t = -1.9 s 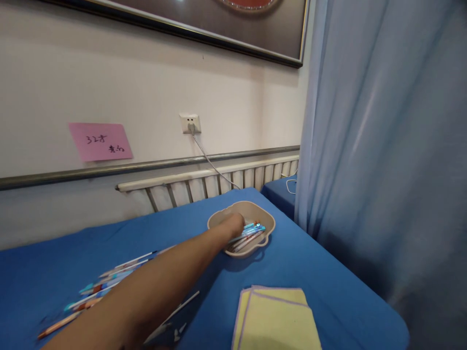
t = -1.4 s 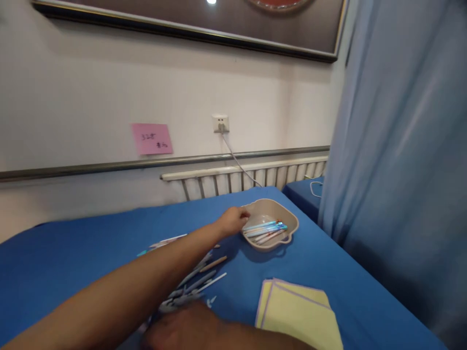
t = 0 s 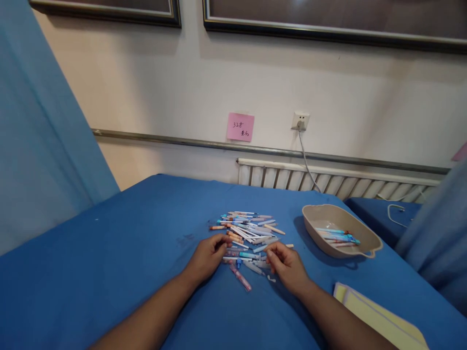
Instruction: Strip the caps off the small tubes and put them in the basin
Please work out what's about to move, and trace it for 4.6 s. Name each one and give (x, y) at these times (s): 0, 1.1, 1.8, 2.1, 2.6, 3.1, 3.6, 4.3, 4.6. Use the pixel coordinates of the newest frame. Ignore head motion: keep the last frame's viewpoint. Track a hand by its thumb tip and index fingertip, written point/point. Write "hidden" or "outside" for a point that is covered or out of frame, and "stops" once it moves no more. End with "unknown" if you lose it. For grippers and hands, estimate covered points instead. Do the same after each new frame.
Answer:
thin white refill tube: hidden hidden hidden hidden hidden (255, 245) (263, 248) (281, 239) (280, 241)
translucent gray pen barrel: (253, 267) (253, 267) (253, 267) (253, 267) (253, 267) (253, 267) (253, 267) (250, 259) (249, 256)
left hand: (228, 245)/(233, 246) (228, 246)/(230, 247) (230, 256)/(231, 254) (231, 249)/(228, 255) (228, 248)/(227, 250) (237, 245)/(238, 248) (254, 265)/(261, 260) (254, 257)/(257, 256) (257, 258)/(256, 257)
right hand: (267, 252)/(265, 256) (264, 256)/(262, 261) (264, 257)/(263, 263) (263, 258)/(263, 264) (266, 252)/(265, 257) (269, 252)/(263, 242) (270, 250)/(269, 256) (280, 236)/(276, 241) (278, 239)/(275, 243)

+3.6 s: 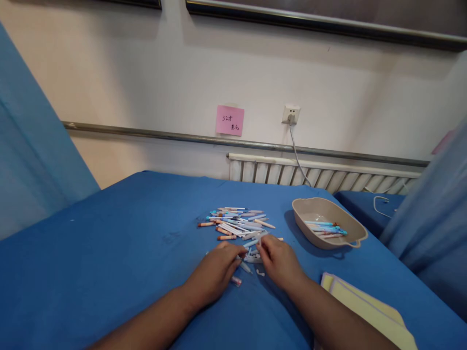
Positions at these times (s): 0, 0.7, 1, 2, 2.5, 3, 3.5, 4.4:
thin white refill tube: (252, 244) (270, 235) (268, 237) (266, 239) (272, 233) (276, 229) (277, 227) (271, 237)
translucent gray pen barrel: (246, 267) (239, 258) (236, 254) (240, 261) (244, 264) hidden hidden (242, 273)
left hand: (242, 262)/(249, 257) (242, 254)/(245, 253) (244, 255)/(244, 254) (243, 259)/(243, 241) (245, 264)/(245, 260) (256, 261)/(259, 265) (254, 259)/(254, 256) (241, 247)/(236, 238)
right hand: (258, 246)/(258, 252) (268, 232)/(265, 236) (266, 235)/(263, 239) (264, 237)/(262, 242) (269, 230)/(266, 235) (272, 225)/(269, 231) (275, 224)/(271, 230) (269, 236)/(268, 239)

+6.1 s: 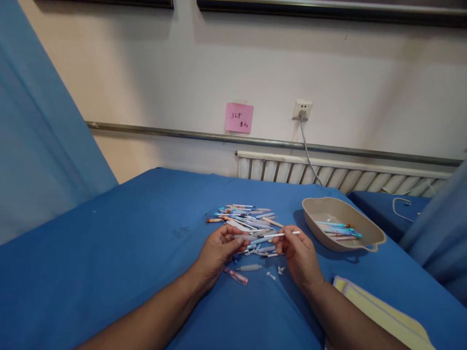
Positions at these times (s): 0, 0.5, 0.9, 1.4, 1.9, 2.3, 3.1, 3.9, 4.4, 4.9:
thin white refill tube: (281, 234) (272, 238) (266, 245) (259, 250) (259, 247) (260, 245) (256, 248) (257, 251) (263, 235) (261, 238)
translucent gray pen barrel: (247, 237) (244, 239) (244, 244) (246, 245) (246, 242) (241, 238) (239, 238) (242, 250) (216, 219) (217, 221)
left hand: (248, 239)/(240, 235) (249, 242)/(241, 235) (253, 248)/(245, 240) (252, 250)/(247, 239) (249, 247)/(246, 237) (247, 242)/(242, 232) (243, 241)/(239, 241) (256, 253)/(248, 251) (225, 225)/(220, 225) (222, 235)/(218, 238)
right hand: (287, 229)/(282, 234) (275, 236)/(274, 240) (267, 243)/(269, 247) (265, 248)/(258, 248) (264, 246)/(261, 255) (267, 244)/(269, 254) (262, 247)/(263, 260) (273, 242)/(260, 241) (274, 236)/(275, 242) (271, 238)/(272, 243)

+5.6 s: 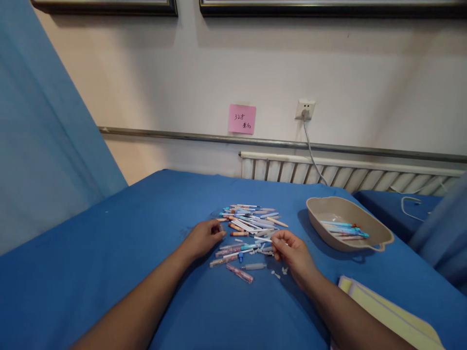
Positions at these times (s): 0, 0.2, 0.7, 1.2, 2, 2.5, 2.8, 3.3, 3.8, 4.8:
thin white refill tube: (266, 239) (269, 238) (271, 239) (257, 253) (268, 246) (243, 215) (245, 219) (248, 221) (258, 235) (260, 243)
translucent gray pen barrel: (223, 222) (223, 223) (242, 235) (247, 251) (259, 255) (239, 227) (241, 230) (242, 232) (247, 240) (249, 247)
pink patterned pen cap: (240, 273) (240, 273) (240, 273) (240, 273) (240, 273) (235, 271) (236, 277) (248, 268) (285, 230) (277, 239)
left hand: (228, 231)/(222, 236) (231, 225)/(228, 228) (242, 234)/(237, 235) (259, 257)/(255, 252) (262, 259)/(262, 259) (243, 232)/(243, 230) (245, 234)/(245, 233) (245, 235)/(245, 235) (252, 244)/(250, 245) (253, 250)/(254, 253)
right hand: (272, 237)/(274, 243) (273, 235)/(275, 242) (274, 235)/(274, 242) (270, 242)/(262, 240) (301, 219)/(277, 224) (251, 287)/(240, 285) (251, 291)/(247, 290) (257, 268)/(254, 273) (289, 225)/(288, 231) (277, 233)/(279, 240)

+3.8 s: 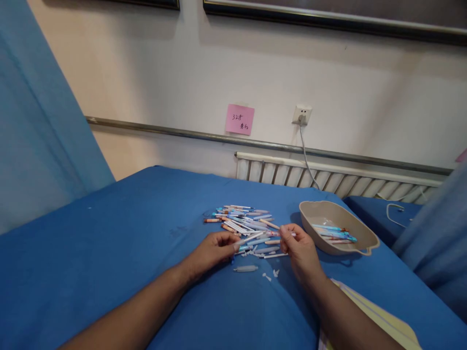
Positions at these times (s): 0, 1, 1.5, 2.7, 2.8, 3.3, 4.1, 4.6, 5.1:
pink patterned pen cap: (279, 233) (272, 242) (276, 237) (276, 239) (276, 239) (276, 240) (272, 257) (279, 237) (277, 239)
right hand: (283, 228)/(281, 234) (271, 236)/(273, 244) (283, 229)/(283, 238) (277, 233)/(277, 240) (277, 233)/(277, 240) (277, 234)/(276, 240) (271, 254)/(273, 258) (283, 230)/(284, 238) (281, 232)/(281, 240)

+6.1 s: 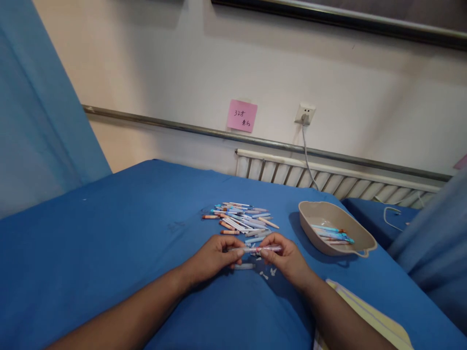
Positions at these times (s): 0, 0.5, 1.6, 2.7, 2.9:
left hand: (248, 252)/(248, 256) (247, 254)/(250, 253) (244, 242)/(242, 249) (245, 245)/(242, 247) (245, 248)/(241, 246)

